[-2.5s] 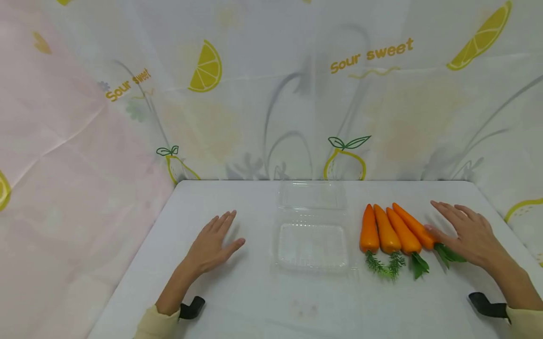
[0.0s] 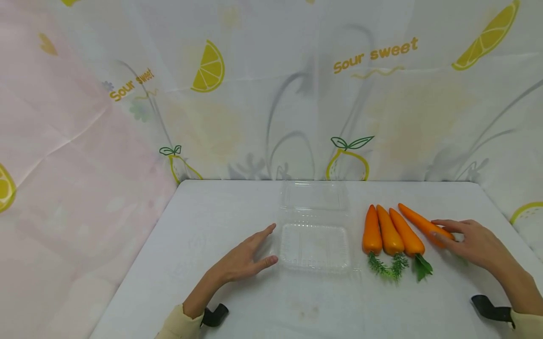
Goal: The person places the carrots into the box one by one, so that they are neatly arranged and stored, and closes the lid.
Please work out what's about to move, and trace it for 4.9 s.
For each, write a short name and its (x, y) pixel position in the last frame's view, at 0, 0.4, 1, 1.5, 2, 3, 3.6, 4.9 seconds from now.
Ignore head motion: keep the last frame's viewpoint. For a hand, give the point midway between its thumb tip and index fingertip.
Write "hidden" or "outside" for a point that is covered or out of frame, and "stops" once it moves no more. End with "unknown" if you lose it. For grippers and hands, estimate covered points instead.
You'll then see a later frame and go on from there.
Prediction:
orange carrot with broad leaves: (428, 227) (432, 225) (437, 224) (441, 224) (446, 230) (449, 233) (443, 232) (393, 226)
right hand: (430, 232) (436, 231) (441, 228) (449, 226) (453, 227) (444, 226) (437, 226) (386, 219)

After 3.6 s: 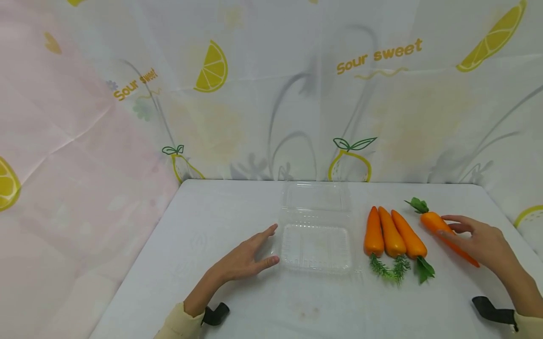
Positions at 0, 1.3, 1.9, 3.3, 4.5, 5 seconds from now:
orange carrot with broad leaves: (445, 234) (395, 228) (373, 227) (326, 233) (313, 251) (312, 256)
right hand: (439, 228) (388, 220) (365, 223) (315, 230) (304, 251) (303, 256)

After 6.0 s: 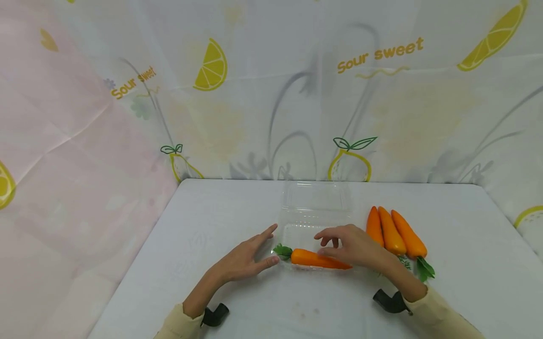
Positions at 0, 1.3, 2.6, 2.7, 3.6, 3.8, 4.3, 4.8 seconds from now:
orange carrot with broad leaves: (410, 236) (410, 236) (410, 236) (408, 237) (412, 238) (413, 237) (416, 238) (421, 235)
right hand: (313, 249) (368, 230) (400, 234) (401, 235) (410, 238) (412, 239) (416, 238) (421, 235)

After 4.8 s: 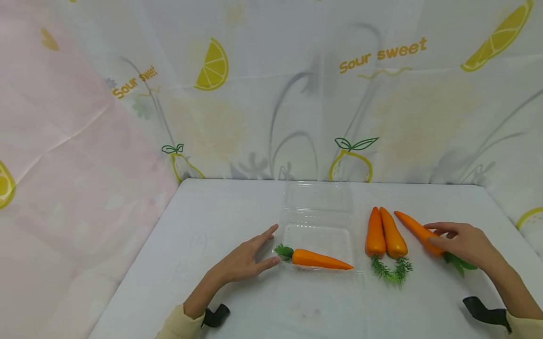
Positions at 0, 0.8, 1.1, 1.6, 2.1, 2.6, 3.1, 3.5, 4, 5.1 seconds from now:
orange carrot with broad leaves: (423, 235) (427, 229) (430, 228) (435, 228) (435, 233) (440, 237) (438, 238) (436, 237) (431, 235) (423, 230)
right hand: (423, 236) (431, 231) (434, 231) (439, 230) (443, 230) (447, 234) (439, 233) (432, 231) (429, 229) (419, 222)

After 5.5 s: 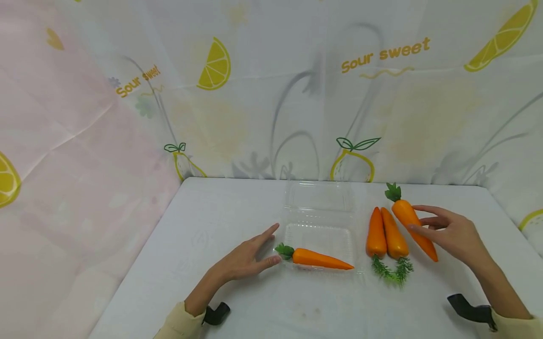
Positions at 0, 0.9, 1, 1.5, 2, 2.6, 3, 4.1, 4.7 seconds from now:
orange carrot with broad leaves: (413, 226) (381, 221) (378, 221) (362, 223) (347, 225) (330, 230) (321, 237) (318, 245) (317, 246)
right hand: (410, 219) (376, 216) (373, 216) (356, 217) (340, 220) (322, 227) (311, 235) (308, 244) (313, 242)

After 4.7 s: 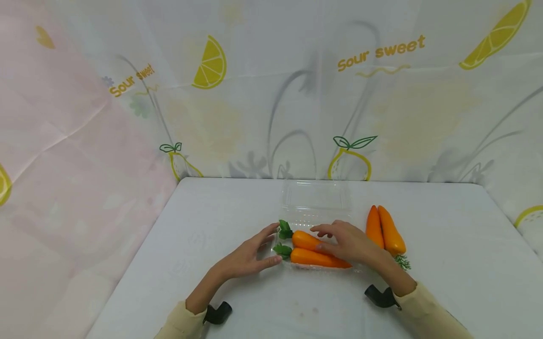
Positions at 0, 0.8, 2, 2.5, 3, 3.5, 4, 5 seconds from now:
orange carrot with feathery leaves: (391, 234) (391, 234) (390, 234) (392, 234) (394, 233) (399, 234) (408, 234) (421, 233)
right hand: (311, 241) (343, 226) (380, 236) (386, 238) (390, 239) (396, 239) (405, 238) (418, 237)

